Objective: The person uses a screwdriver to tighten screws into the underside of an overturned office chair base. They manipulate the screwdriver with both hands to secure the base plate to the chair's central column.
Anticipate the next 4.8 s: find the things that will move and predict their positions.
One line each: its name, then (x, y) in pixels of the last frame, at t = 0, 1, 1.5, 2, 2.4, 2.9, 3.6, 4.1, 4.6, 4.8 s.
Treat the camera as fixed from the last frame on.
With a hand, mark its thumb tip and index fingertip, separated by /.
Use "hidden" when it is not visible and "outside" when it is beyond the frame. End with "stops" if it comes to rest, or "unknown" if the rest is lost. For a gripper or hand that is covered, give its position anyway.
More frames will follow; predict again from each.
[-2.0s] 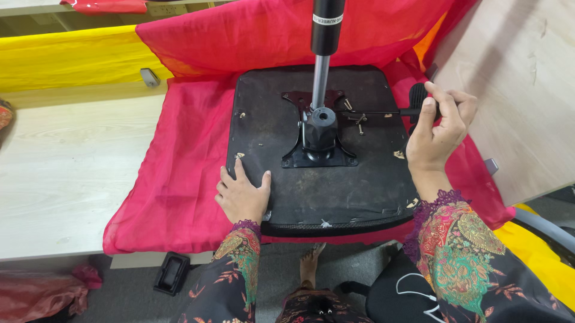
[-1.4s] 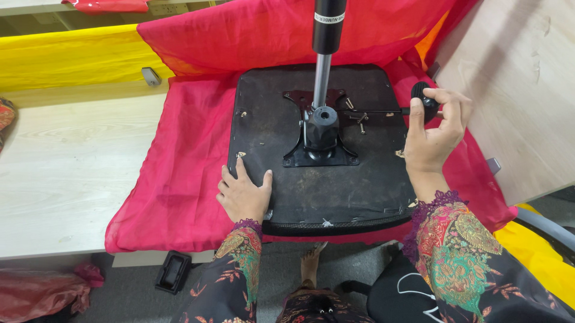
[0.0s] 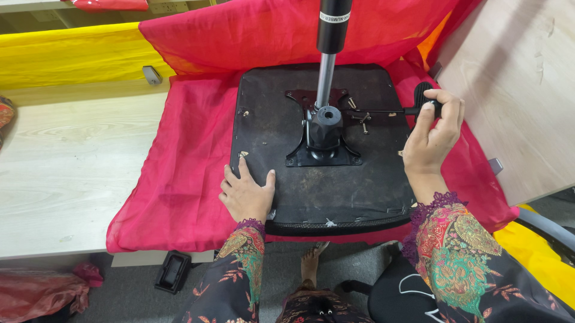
right hand: (429, 103)/(428, 95) (423, 100)/(426, 95) (445, 103)/(441, 91) (425, 100)/(431, 93) (442, 103)/(437, 90) (425, 100)/(428, 92) (416, 102)/(424, 96) (423, 103)/(423, 92) (428, 108)/(453, 89) (439, 104)/(466, 86)

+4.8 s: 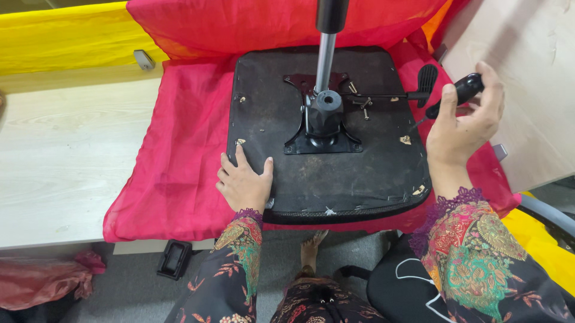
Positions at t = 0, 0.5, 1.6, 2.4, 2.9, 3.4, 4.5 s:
black-handled screwdriver: (442, 106) (377, 100) (364, 112) stops
left hand: (270, 160)/(235, 145) (269, 158)/(234, 143) (270, 158)/(240, 140) (276, 151)/(246, 134) (272, 143)/(246, 126) (272, 142)/(246, 124) (270, 137)/(246, 130)
right hand: (448, 88)/(478, 68) (378, 108)/(399, 98) (400, 130)/(414, 127) (402, 142)/(406, 142) (406, 144)/(409, 143) stops

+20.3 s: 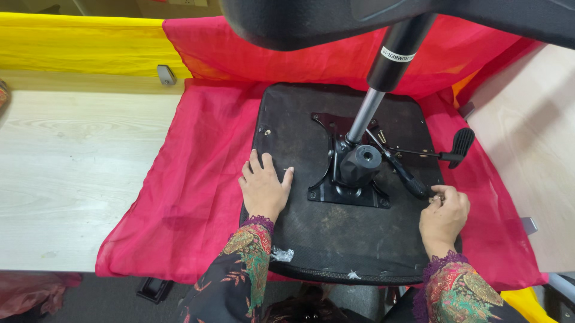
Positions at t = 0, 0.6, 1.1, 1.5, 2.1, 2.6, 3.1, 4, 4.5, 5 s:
black-handled screwdriver: (398, 165) (398, 165) (398, 165) (398, 165) (398, 165) (398, 165) (398, 165) (398, 165) (396, 171) (418, 202)
small metal screw: (433, 199) (440, 197) (434, 200) (433, 200) (426, 202) (432, 189) (392, 145) stops
left hand: (290, 170)/(266, 158) (291, 169)/(266, 158) (291, 170)/(266, 158) (291, 170)/(266, 159) (290, 171)/(266, 160) (291, 171)/(267, 159) (291, 170)/(267, 158) (291, 172)/(266, 158) (291, 174)/(269, 158) (289, 192)/(267, 165)
right hand: (437, 198)/(435, 190) (435, 193)/(441, 188) (437, 201)/(431, 187) (432, 198)/(431, 193) (433, 206)/(433, 193) (437, 196)/(439, 190) (397, 148)/(398, 145) (420, 192)/(428, 185) (397, 197)/(414, 189) (423, 225)/(441, 217)

